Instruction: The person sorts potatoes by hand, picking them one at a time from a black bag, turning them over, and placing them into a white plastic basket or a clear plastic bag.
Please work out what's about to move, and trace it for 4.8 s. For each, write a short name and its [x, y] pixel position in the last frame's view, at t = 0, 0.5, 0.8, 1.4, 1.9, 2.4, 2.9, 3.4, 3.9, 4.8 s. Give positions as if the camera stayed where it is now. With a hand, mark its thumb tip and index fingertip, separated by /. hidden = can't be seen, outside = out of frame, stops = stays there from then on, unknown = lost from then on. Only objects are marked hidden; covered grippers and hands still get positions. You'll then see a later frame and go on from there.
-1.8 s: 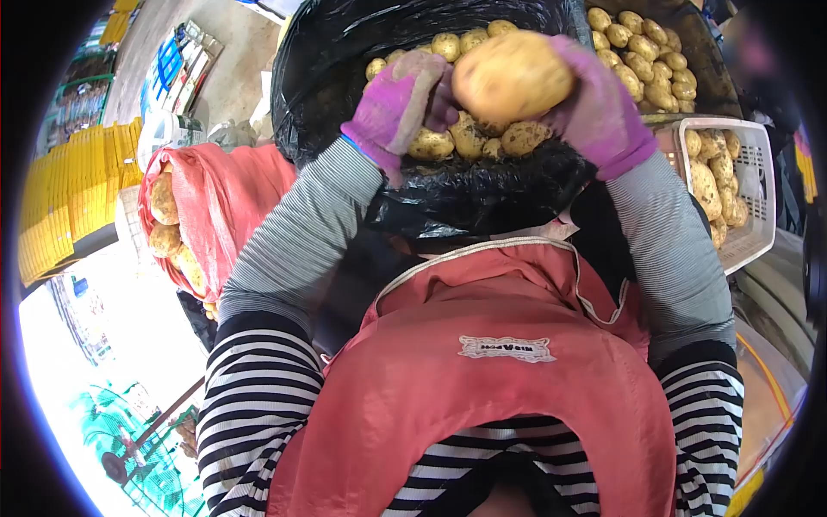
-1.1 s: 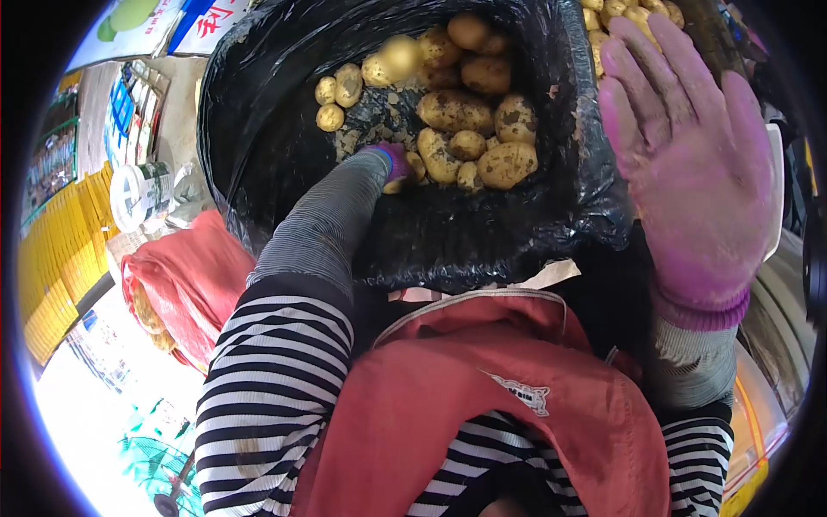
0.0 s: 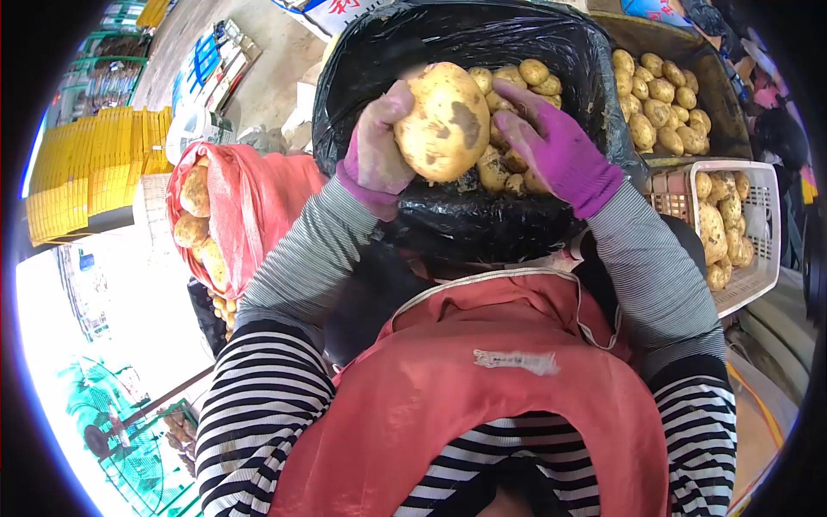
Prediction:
round potato with dirt patches: [442, 121] [472, 127] [475, 120] [496, 106] [511, 118] [515, 128] [496, 104] [771, 184] hidden hidden
left hand: [406, 100]/[446, 72] [460, 121]/[462, 76] [447, 93]/[468, 71] [440, 80]/[489, 100] [487, 118]/[482, 76] [515, 162]/[493, 78] [456, 87]/[473, 87] [464, 91]/[461, 78] [472, 104]/[473, 105] [507, 139]/[507, 130]
right hand: [488, 138]/[488, 84] [513, 141]/[495, 111] [519, 126]/[503, 86] [539, 78]/[521, 81] [539, 94]/[529, 81] [535, 96]/[519, 79] [543, 85]/[502, 78] [799, 207]/[778, 156] [786, 174]/[758, 137] [692, 82]/[648, 72]

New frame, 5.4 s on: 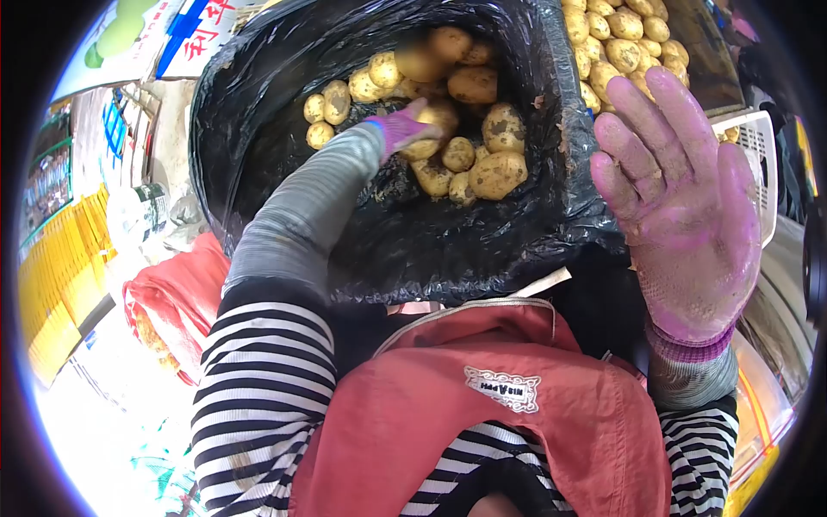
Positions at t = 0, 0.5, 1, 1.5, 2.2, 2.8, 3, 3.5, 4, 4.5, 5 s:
large long muddy potato: [430, 129] [425, 136] [387, 251] [353, 326] [340, 322] [343, 275] [346, 283] [319, 277] [319, 275] [318, 289] [327, 286]
left hand: [438, 132]/[420, 104] [437, 131]/[422, 107] [400, 327]/[369, 167] [366, 359]/[322, 322] [256, 301]/[334, 234] [274, 289]/[293, 220] [279, 282]/[303, 217] [245, 270]/[293, 217] [215, 268]/[260, 211] [215, 267]/[260, 215] [221, 267]/[277, 220]
right hand: [743, 151]/[650, 78] [748, 146]/[667, 78] [454, 253]/[439, 177] [385, 312]/[351, 265] [375, 299]/[330, 240] [398, 246]/[381, 179] [398, 274]/[393, 217] [421, 256]/[375, 191] [421, 276]/[384, 211] [417, 291]/[371, 246] [411, 276]/[373, 249]

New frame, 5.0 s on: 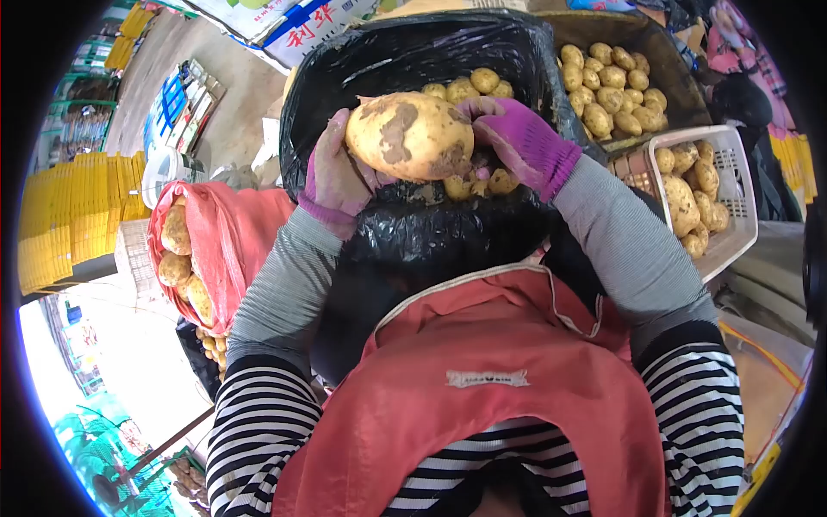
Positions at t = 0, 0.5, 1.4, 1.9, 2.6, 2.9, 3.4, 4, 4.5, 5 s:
large long muddy potato: [410, 136] [413, 116] [408, 137] [406, 126] [433, 119] [421, 117] [421, 120] [391, 106] [729, 135] [681, 237]
left hand: [339, 109]/[385, 102] [344, 111]/[376, 93] [343, 109]/[380, 103] [337, 110]/[378, 101] [438, 154]/[396, 100] [428, 146]/[385, 95] [411, 140]/[394, 91] [340, 118]/[398, 106] [443, 176]/[437, 149] [454, 194]/[454, 169]
right hand: [467, 129]/[441, 126] [477, 121]/[446, 98] [466, 124]/[444, 114] [468, 103]/[443, 112] [467, 113]/[441, 92] [471, 102]/[442, 97] [470, 98]/[449, 110] [436, 109]/[453, 62] [764, 151]/[744, 103] [685, 249]/[697, 239]

